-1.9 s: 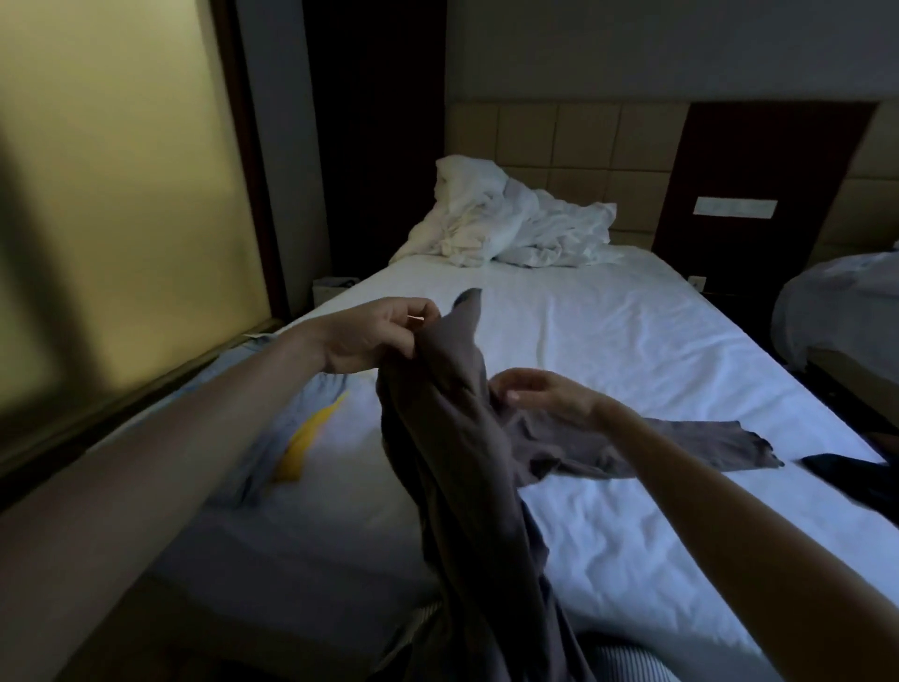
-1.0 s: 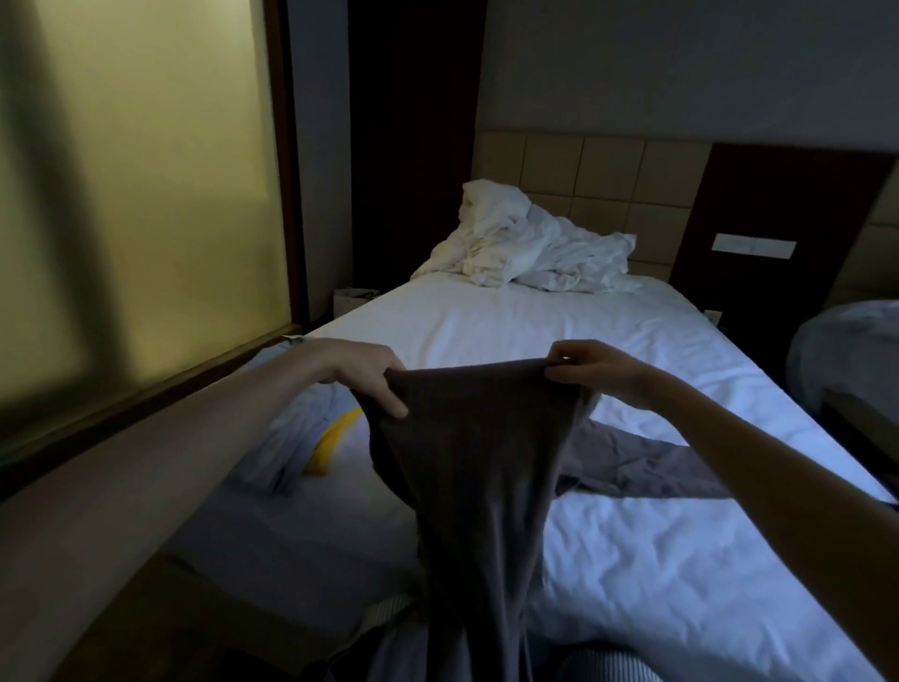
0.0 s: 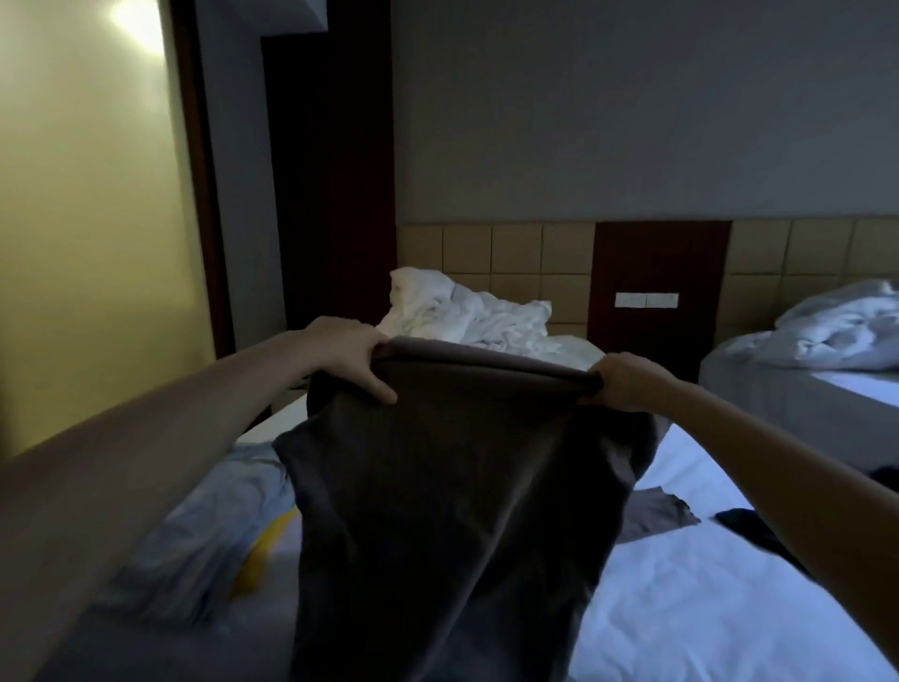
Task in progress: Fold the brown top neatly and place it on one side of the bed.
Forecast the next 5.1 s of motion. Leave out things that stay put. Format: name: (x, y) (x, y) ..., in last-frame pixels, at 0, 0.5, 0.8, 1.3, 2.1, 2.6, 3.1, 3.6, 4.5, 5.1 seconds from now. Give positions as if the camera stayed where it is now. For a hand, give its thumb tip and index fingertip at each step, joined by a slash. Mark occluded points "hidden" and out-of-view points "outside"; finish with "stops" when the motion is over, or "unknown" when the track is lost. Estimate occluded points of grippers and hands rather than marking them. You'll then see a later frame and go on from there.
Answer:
brown long-sleeved top: (464, 492) (499, 481) (486, 525) (496, 515) (488, 458) (488, 473) (490, 500) (490, 508) (478, 503) (467, 497)
left hand: (400, 392)/(385, 368) (386, 396)/(370, 376) (395, 435)/(391, 437) (429, 419)/(418, 409) (451, 520)/(428, 504) (433, 540)/(438, 526) (451, 586)/(444, 579) (453, 563)/(435, 584) (362, 508)/(364, 510) (310, 438)/(319, 436)
right hand: (574, 397)/(590, 395) (587, 380)/(594, 351) (597, 430)/(597, 440) (561, 409)/(568, 408) (540, 525)/(546, 496) (538, 545)/(552, 553) (563, 597)/(563, 602) (559, 563)/(566, 586) (424, 592)/(412, 551) (411, 573)/(412, 571)

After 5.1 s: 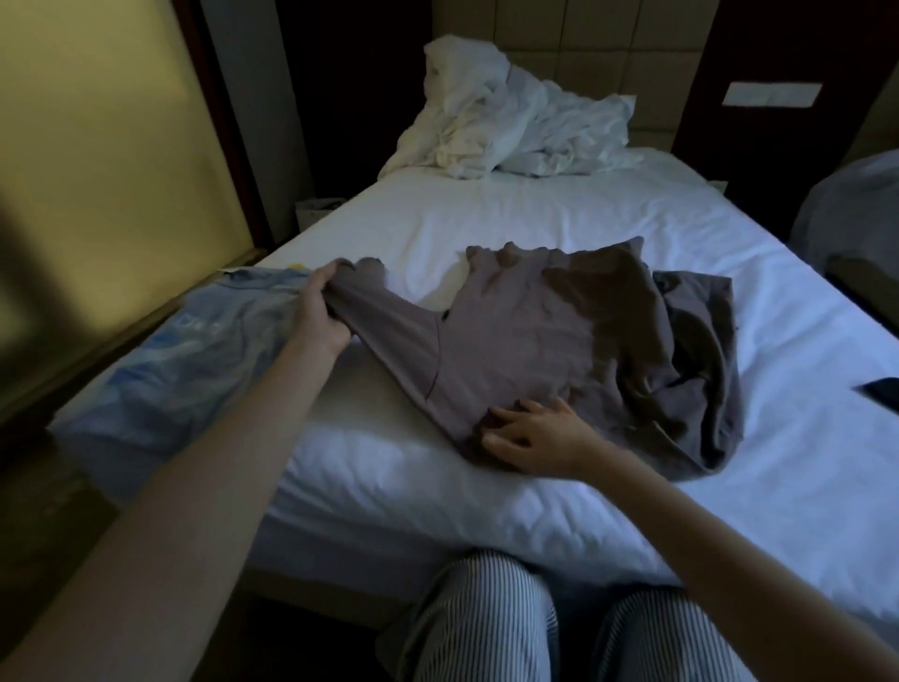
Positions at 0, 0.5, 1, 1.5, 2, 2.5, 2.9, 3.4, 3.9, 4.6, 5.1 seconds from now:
brown long-sleeved top: (548, 352) (582, 358) (583, 360) (579, 373) (554, 359) (562, 363) (562, 371) (578, 371) (576, 372) (571, 369) (572, 382)
left hand: (339, 267)/(351, 265) (541, 337)/(539, 328) (468, 345)/(472, 340) (434, 276)/(432, 277) (496, 158)/(502, 153) (541, 287)/(523, 307) (482, 323)/(467, 323) (565, 369)/(559, 349) (734, 342)/(718, 336) (750, 336)/(724, 306) (551, 304)/(537, 293)
right hand: (477, 435)/(473, 426) (549, 404)/(533, 372) (521, 378)/(515, 354) (542, 341)/(544, 317) (530, 246)/(532, 253) (593, 294)/(588, 305) (583, 308)/(580, 288) (663, 327)/(660, 305) (745, 374)/(738, 378) (756, 408)/(751, 373) (681, 407)/(687, 342)

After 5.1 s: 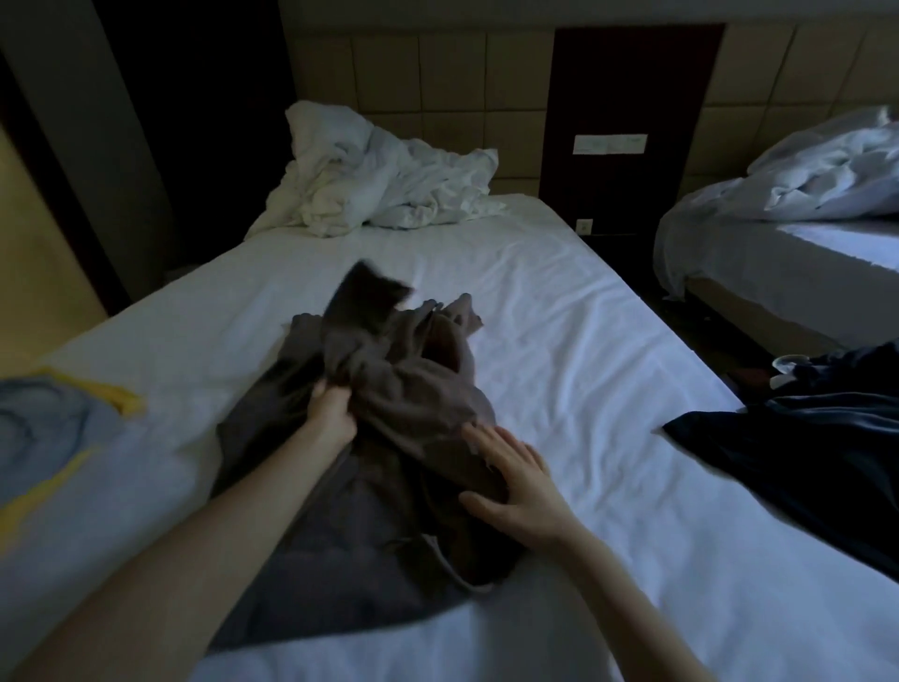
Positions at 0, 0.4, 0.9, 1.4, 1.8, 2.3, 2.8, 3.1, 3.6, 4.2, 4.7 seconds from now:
brown long-sleeved top: (368, 471) (367, 465) (367, 465) (337, 475) (344, 455) (342, 465) (268, 637) (268, 619) (318, 466) (358, 468) (303, 462)
left hand: (358, 376)/(350, 363) (345, 354)/(349, 364) (298, 365)/(314, 357) (262, 523)/(285, 469) (257, 531)/(256, 512) (248, 568)/(282, 538) outside (129, 571)/(148, 574) (244, 364)/(210, 390) (267, 368)/(253, 371) (157, 522)/(153, 528)
right hand: (457, 496)/(465, 414) (505, 510)/(465, 428) (504, 531)/(473, 460) outside/(462, 545) (500, 532)/(492, 500) (503, 575)/(452, 539) outside (444, 546)/(440, 562) (423, 350)/(423, 368) (445, 358)/(445, 360) (431, 487)/(459, 500)

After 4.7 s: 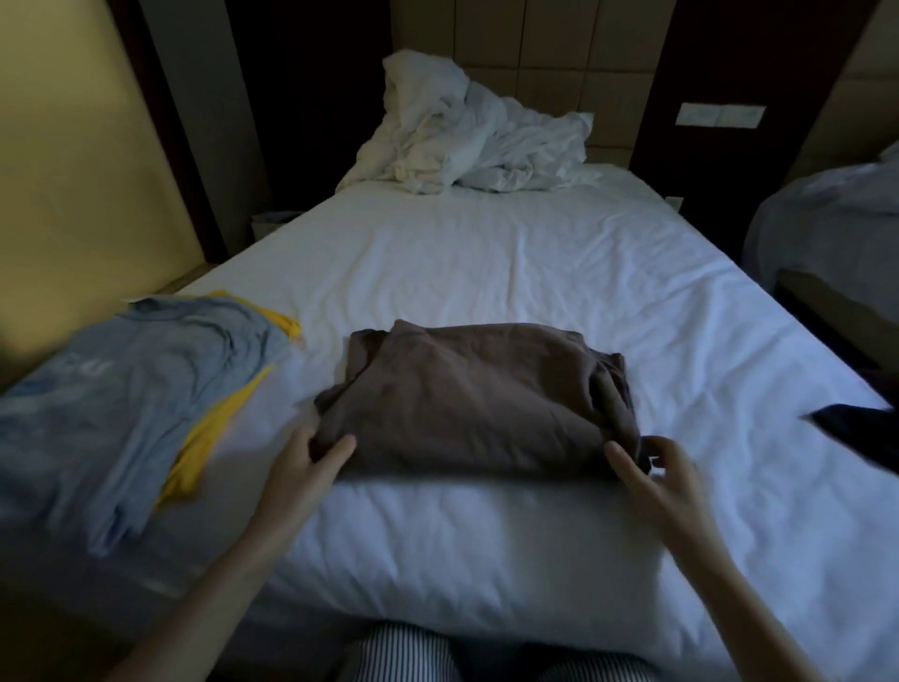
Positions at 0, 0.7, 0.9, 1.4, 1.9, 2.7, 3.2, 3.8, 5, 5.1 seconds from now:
brown long-sleeved top: (478, 401) (495, 417) (492, 433) (488, 425) (490, 423) (491, 413) (491, 425) (495, 425) (580, 417) (582, 423)
left hand: (356, 434)/(338, 439) (334, 418)/(329, 416) (343, 467)/(335, 464) (357, 371)/(339, 380) (349, 350)/(346, 358) (474, 398)/(466, 370) (477, 459)/(474, 418) (363, 428)/(357, 420) (568, 422)/(564, 381) (575, 446)/(569, 402)
right hand: (602, 438)/(622, 454) (674, 449)/(672, 471) (669, 514)/(671, 519) (632, 400)/(638, 411) (648, 369)/(646, 375) (550, 395)/(567, 366) (515, 479)/(519, 432) (471, 468)/(480, 426) (584, 425)/(588, 396) (585, 454)/(597, 413)

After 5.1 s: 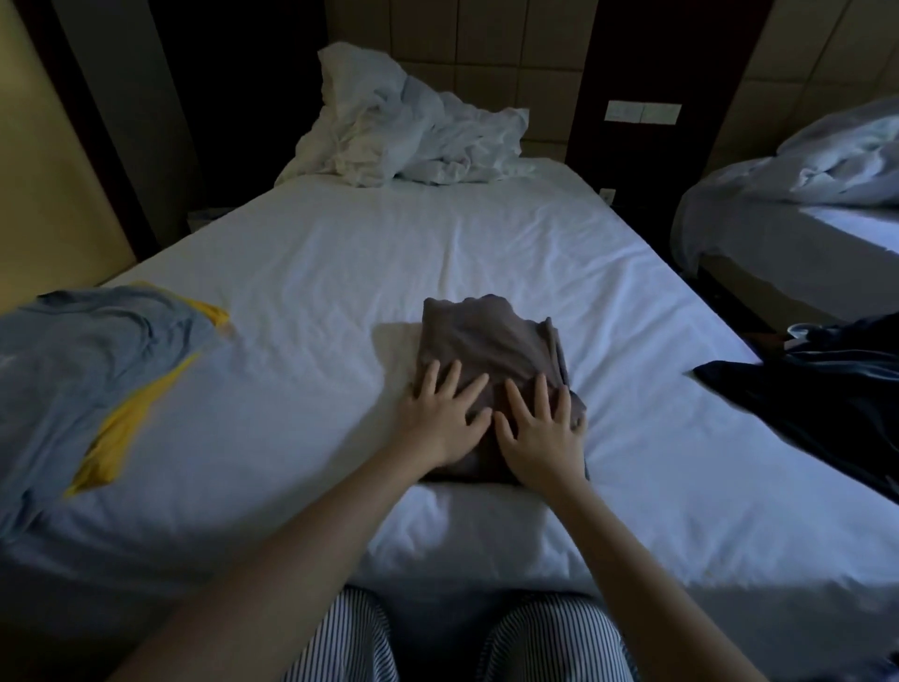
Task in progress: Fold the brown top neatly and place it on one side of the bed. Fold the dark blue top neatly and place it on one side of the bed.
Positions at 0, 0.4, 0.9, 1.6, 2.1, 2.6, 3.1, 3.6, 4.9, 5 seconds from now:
brown long-sleeved top: (494, 387) (494, 388) (491, 402) (491, 387) (485, 387) (326, 394) (65, 354) (105, 383) (73, 342) (73, 342)
left hand: (488, 408)/(484, 370) (488, 356)/(483, 362) (507, 347)/(504, 327) (456, 377)/(434, 352) (438, 371)/(432, 357) (228, 382)/(232, 354) outside (44, 387)/(34, 343) (285, 426)/(322, 418) (359, 424)/(387, 413)
right hand: (496, 413)/(508, 378) (506, 363)/(514, 368) (499, 385)/(520, 358) (531, 376)/(552, 376) (524, 375)/(518, 379) (347, 384)/(355, 370) (44, 367)/(58, 338) (53, 356)/(95, 326) (353, 384)/(346, 382) (429, 394)/(421, 393)

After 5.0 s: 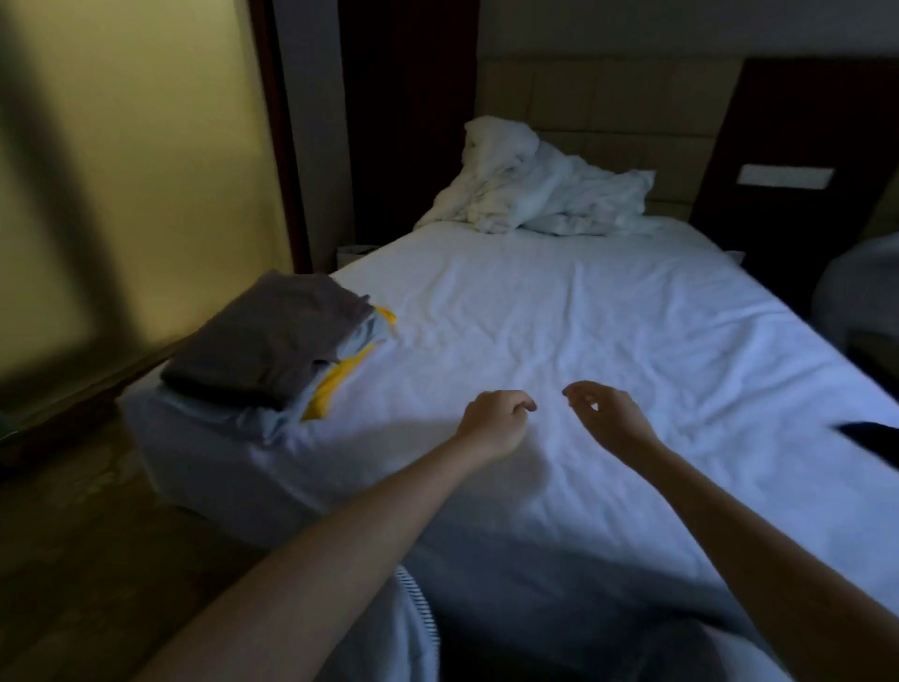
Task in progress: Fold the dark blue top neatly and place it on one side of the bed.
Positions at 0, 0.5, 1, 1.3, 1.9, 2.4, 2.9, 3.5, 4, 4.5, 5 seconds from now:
dark blue top: hidden outside outside outside outside outside (837, 380) (697, 330) (691, 396) (696, 452) (611, 344)
left hand: (512, 409)/(532, 407) (778, 464)/(775, 446) (852, 467)/(824, 474) (844, 461)/(827, 467) (860, 462)/(831, 471) (818, 411)/(831, 431) (634, 287)/(621, 289) (566, 273)/(553, 266) (554, 268)/(560, 277) (540, 352)/(540, 357) (477, 271)/(469, 266)
right hand: (572, 396)/(563, 396) (870, 501)/(849, 489) outside outside outside (843, 481)/(833, 434) (879, 360)/(854, 348) (814, 261)/(796, 255) (767, 349)/(764, 360) (863, 383)/(840, 380) (806, 270)/(770, 248)

